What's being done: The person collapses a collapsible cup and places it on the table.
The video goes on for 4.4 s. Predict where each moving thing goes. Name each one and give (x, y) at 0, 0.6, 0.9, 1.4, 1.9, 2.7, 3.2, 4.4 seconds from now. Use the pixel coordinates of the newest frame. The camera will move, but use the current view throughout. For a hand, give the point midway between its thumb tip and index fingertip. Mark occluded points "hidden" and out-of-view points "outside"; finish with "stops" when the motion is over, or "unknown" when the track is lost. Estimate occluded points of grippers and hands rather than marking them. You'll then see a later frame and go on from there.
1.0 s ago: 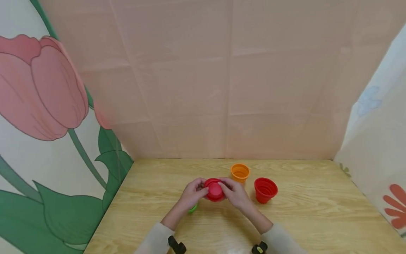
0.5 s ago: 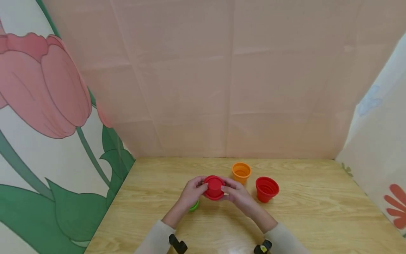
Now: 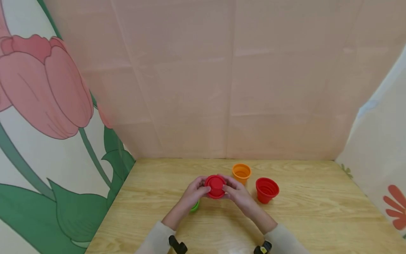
red collapsible cup: (216, 187) (217, 187) (217, 186) (217, 193) (217, 186) (218, 196) (220, 197) (221, 199)
left hand: (219, 183) (220, 182) (220, 182) (221, 185) (219, 185) (222, 188) (224, 191) (224, 193)
right hand: (228, 181) (227, 182) (228, 182) (228, 182) (231, 182) (229, 186) (229, 187) (230, 189)

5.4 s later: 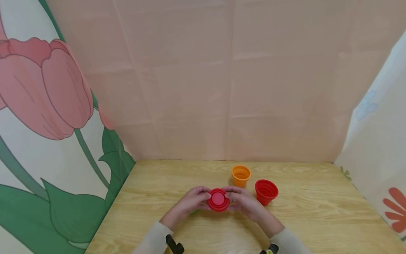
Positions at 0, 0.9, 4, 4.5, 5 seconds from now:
red collapsible cup: (218, 200) (220, 194) (226, 206) stops
left hand: (219, 194) (222, 196) (227, 204) (227, 204) (228, 192)

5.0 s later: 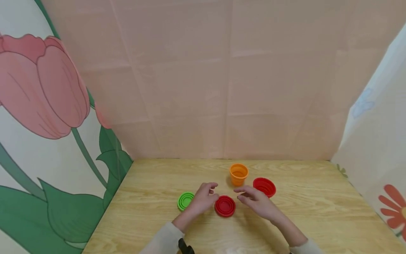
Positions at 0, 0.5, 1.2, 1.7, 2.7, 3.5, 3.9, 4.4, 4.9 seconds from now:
red collapsible cup: (264, 189) (264, 189) (264, 189) (264, 190) (263, 198) (252, 192) (251, 192) (249, 191) (247, 189)
left hand: (226, 190) (239, 187) (266, 194) (269, 192) (266, 191) (253, 187) (252, 185) (252, 186) (248, 183)
right hand: (244, 194) (262, 187) (275, 187) (277, 192) (274, 191) (266, 189) (265, 188) (263, 185) (260, 186)

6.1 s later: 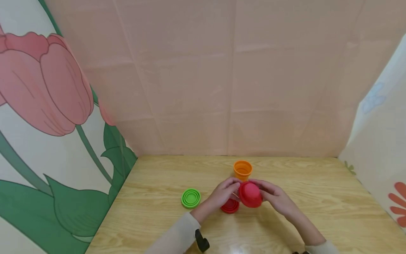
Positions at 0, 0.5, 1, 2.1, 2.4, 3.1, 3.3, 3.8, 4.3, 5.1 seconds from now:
red collapsible cup: (251, 194) (246, 188) (244, 188) (246, 199) stops
left hand: (250, 185) (245, 182) (243, 182) (249, 191) (249, 194) (251, 192) (251, 192) (252, 196) (251, 198) (250, 195)
right hand: (261, 185) (263, 184) (262, 185) (256, 188) (256, 190) (259, 189) (260, 189) (259, 192) stops

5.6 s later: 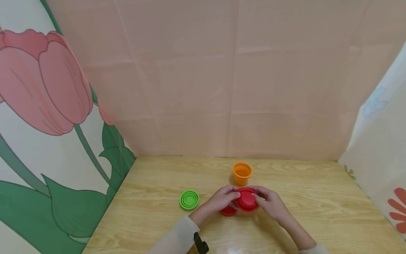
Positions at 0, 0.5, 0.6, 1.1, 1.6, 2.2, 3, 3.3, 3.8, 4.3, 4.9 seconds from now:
red collapsible cup: (247, 199) (243, 193) (243, 193) (243, 191) (245, 191) (244, 190) (246, 198) (244, 189) (244, 192) (246, 198) (247, 202)
left hand: (249, 194) (246, 189) (245, 187) (246, 187) (249, 188) (249, 188) (250, 191) (246, 186) (246, 186) (248, 190) (249, 194)

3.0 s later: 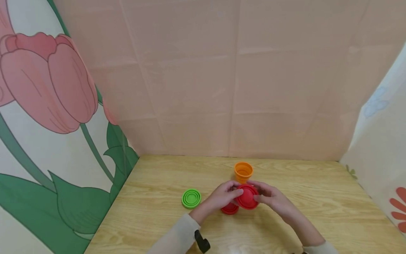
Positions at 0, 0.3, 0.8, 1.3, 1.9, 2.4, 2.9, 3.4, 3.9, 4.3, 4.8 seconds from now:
red collapsible cup: (247, 196) (245, 188) (245, 190) (247, 196) (248, 200) (250, 200) (253, 198) (255, 195) (257, 195) (255, 188) (261, 193)
left hand: (251, 189) (247, 184) (247, 184) (249, 188) (251, 193) (255, 195) (257, 191) (259, 188) (259, 189) (259, 187) (265, 196)
right hand: (258, 189) (260, 186) (258, 188) (259, 188) (257, 190) (259, 191) (263, 188) (268, 187) (271, 188) (275, 188) (277, 188)

